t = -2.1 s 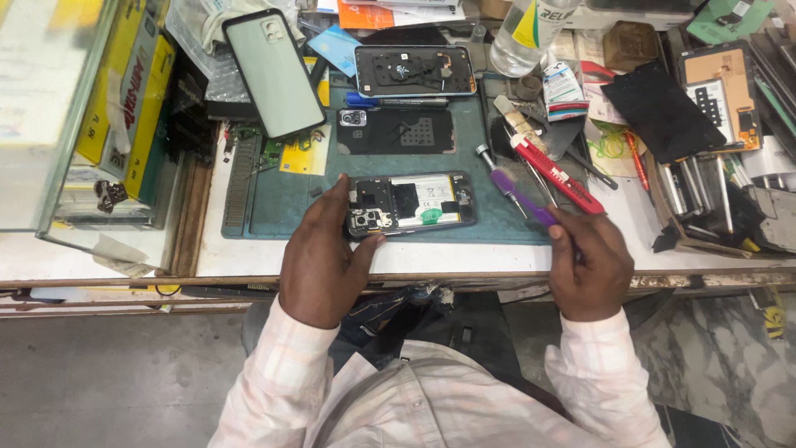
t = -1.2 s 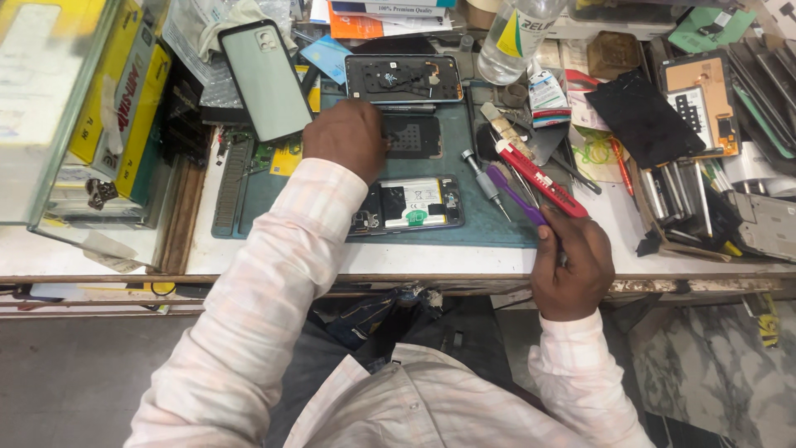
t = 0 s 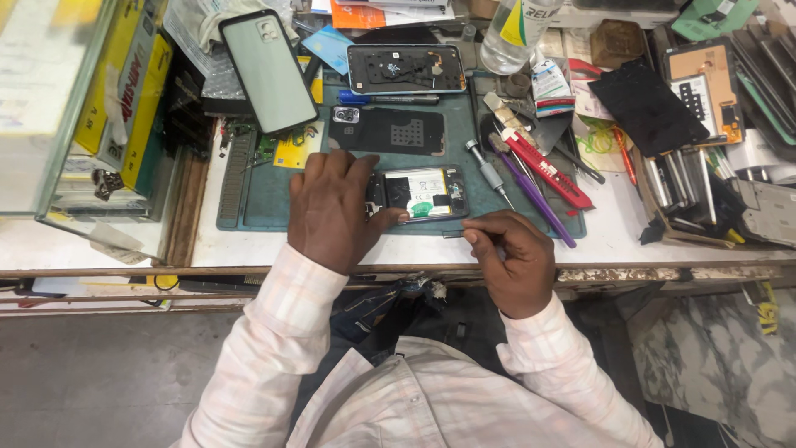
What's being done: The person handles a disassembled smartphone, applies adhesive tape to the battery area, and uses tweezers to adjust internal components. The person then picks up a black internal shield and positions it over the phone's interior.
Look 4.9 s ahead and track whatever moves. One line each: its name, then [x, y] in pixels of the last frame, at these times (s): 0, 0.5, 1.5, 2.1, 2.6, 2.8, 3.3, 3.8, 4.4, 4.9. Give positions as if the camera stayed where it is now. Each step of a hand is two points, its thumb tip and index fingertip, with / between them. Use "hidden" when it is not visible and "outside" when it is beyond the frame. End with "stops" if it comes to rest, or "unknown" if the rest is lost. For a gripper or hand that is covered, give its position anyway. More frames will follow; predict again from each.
opened smartphone with exposed battery: [405, 195] [414, 206] [369, 213] [366, 209] [409, 215] [406, 195] [389, 174] [404, 199] [355, 177] [370, 181]
small SIM tray: [455, 234] [480, 239] hidden hidden [394, 193] [406, 208] [430, 237] [421, 235] hidden hidden
left hand: [403, 222]/[372, 160] [390, 222]/[378, 182] [385, 221]/[383, 204] [384, 218]/[382, 201] [386, 226]/[384, 212] [374, 216]/[376, 190] [380, 232]/[389, 198] [360, 245]/[393, 203] [332, 184]/[323, 165] [355, 196]/[342, 176]
right hand: [469, 234]/[468, 225] [500, 238]/[501, 230] [392, 201]/[368, 183] [380, 209]/[343, 181] [415, 194]/[406, 180] [475, 217]/[472, 206] [447, 241]/[445, 233] [436, 234]/[435, 226] [418, 204]/[430, 195] [433, 219]/[437, 211]

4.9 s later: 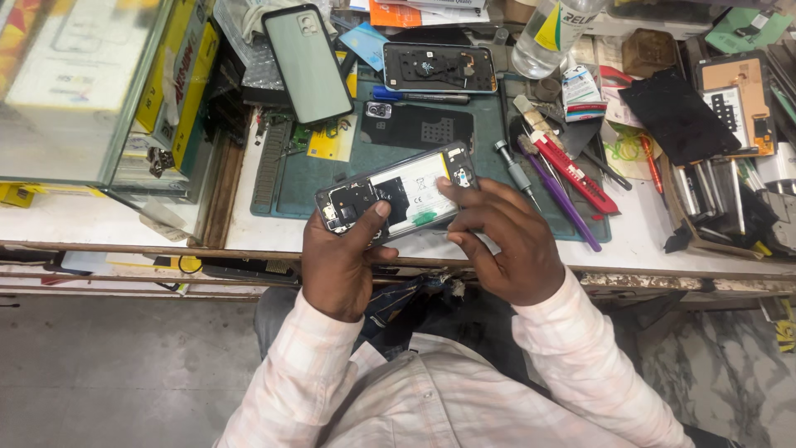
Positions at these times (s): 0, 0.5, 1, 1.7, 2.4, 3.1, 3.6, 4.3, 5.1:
opened smartphone with exposed battery: [398, 194] [437, 231] [426, 243] [395, 223] [405, 230] [448, 292] [434, 246] [426, 200] [443, 199]
left hand: [383, 207]/[371, 187] [372, 240]/[454, 235] [414, 234]/[424, 207] [384, 220]/[386, 196] [397, 219]/[399, 199] [378, 253]/[475, 279] [413, 244]/[417, 227] [417, 194]/[412, 172] [463, 303]/[467, 287]
right hand: [457, 236]/[462, 230] [512, 237]/[515, 228] [514, 236]/[516, 232] [456, 293]/[463, 285] [446, 292]/[442, 269] [493, 250]/[489, 233] [503, 237]/[503, 205] [487, 243]/[492, 226] [503, 234]/[507, 215]

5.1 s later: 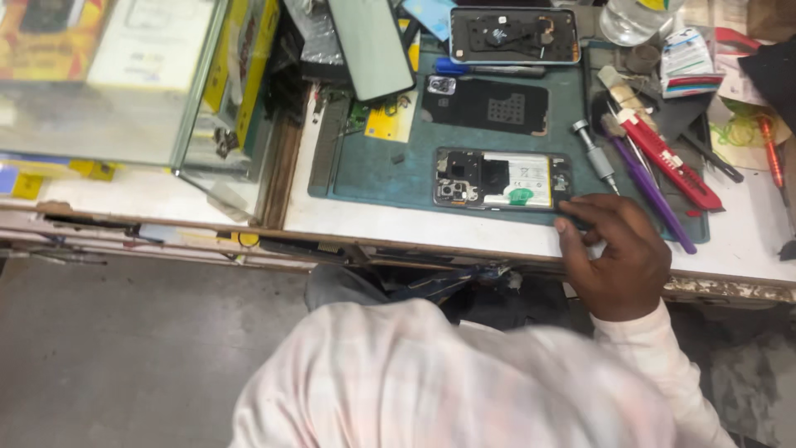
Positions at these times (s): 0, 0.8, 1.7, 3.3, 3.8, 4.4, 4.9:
left hand: [510, 295]/[516, 277] [505, 226]/[517, 185] [480, 192]/[475, 189] [517, 114]/[516, 91] unknown
right hand: [555, 219]/[562, 198] [536, 221]/[544, 190] [530, 220]/[538, 197] [535, 220]/[547, 199] [533, 229]/[545, 210] [535, 232]/[551, 201] [567, 243]/[690, 170]

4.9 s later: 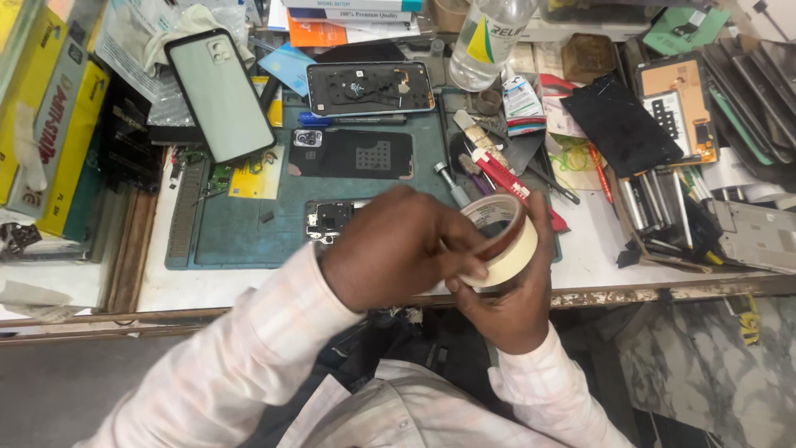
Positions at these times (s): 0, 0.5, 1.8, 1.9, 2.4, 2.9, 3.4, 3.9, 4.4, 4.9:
cream masking tape roll: [500, 246] [477, 246] [328, 386] [329, 384] [330, 379] [335, 374] [323, 363] [325, 365] [331, 378] [331, 378]
left hand: [458, 262]/[467, 249] [377, 50]/[376, 39] [339, 391]/[339, 387] [338, 389]/[335, 387] [339, 384]/[336, 387] [353, 372]/[339, 370] [324, 364]/[324, 343] [320, 364]/[327, 347] [333, 372]/[338, 360] [334, 370]/[340, 361]
right hand: [453, 276]/[540, 195] [440, 282]/[511, 203] [341, 413]/[323, 354] [343, 408]/[327, 355] [344, 399]/[336, 354] [351, 390]/[339, 351] [357, 377]/[332, 345] [359, 390]/[346, 355] [363, 408]/[361, 364] [364, 410]/[370, 377]

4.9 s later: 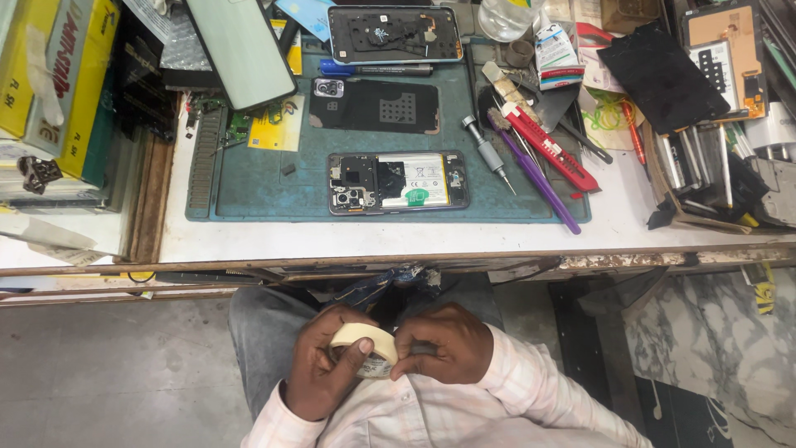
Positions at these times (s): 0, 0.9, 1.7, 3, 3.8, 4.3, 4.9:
left hand: [368, 340]/[372, 332] [370, 343]/[375, 336] [376, 349]/[380, 342] [381, 351]/[384, 345] [391, 368]/[387, 356] [379, 351]/[372, 351] [381, 351]/[372, 346]
right hand: [395, 382]/[405, 351] [400, 386]/[409, 350] [404, 391]/[404, 343] [404, 357]/[411, 349] [410, 345]/[417, 340] stops

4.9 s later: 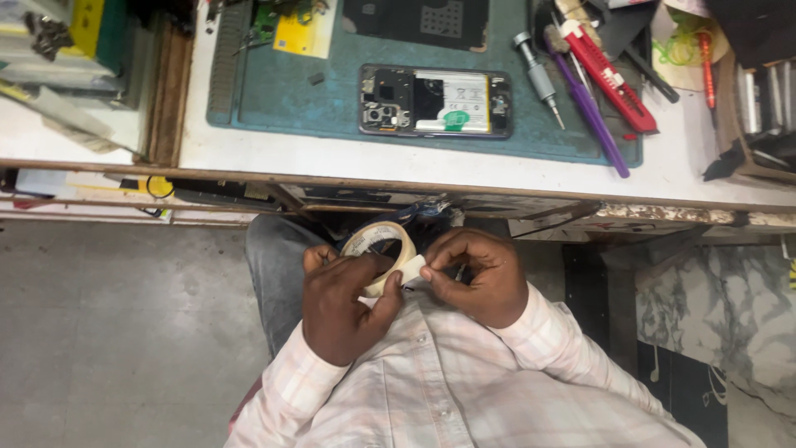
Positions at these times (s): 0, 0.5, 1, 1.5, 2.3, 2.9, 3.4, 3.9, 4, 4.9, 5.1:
cream masking tape roll: [378, 258] [399, 275] [390, 281] [398, 267] [400, 268] [401, 269] [393, 286] [392, 292] [391, 293] [387, 298] [387, 299]
small metal snips on a cord: hidden hidden hidden hidden [594, 278] [545, 259] [509, 275] [467, 261] [461, 264] [419, 285] [416, 283]
left hand: [397, 279]/[389, 273] [400, 285]/[393, 241] [387, 272]/[383, 266] [391, 264]/[386, 258] [398, 265]/[393, 259] [395, 270]/[392, 264] [398, 267]/[392, 263] [397, 269]/[393, 266] stops
right hand: [427, 278]/[437, 268] [410, 271]/[423, 260] [442, 271]/[449, 254] [490, 239]/[495, 228] [599, 274]/[594, 265] [548, 273]/[549, 245] [517, 287]/[512, 265] [476, 282]/[473, 255] [471, 283]/[468, 259] [428, 295]/[440, 291] [419, 293]/[428, 291]

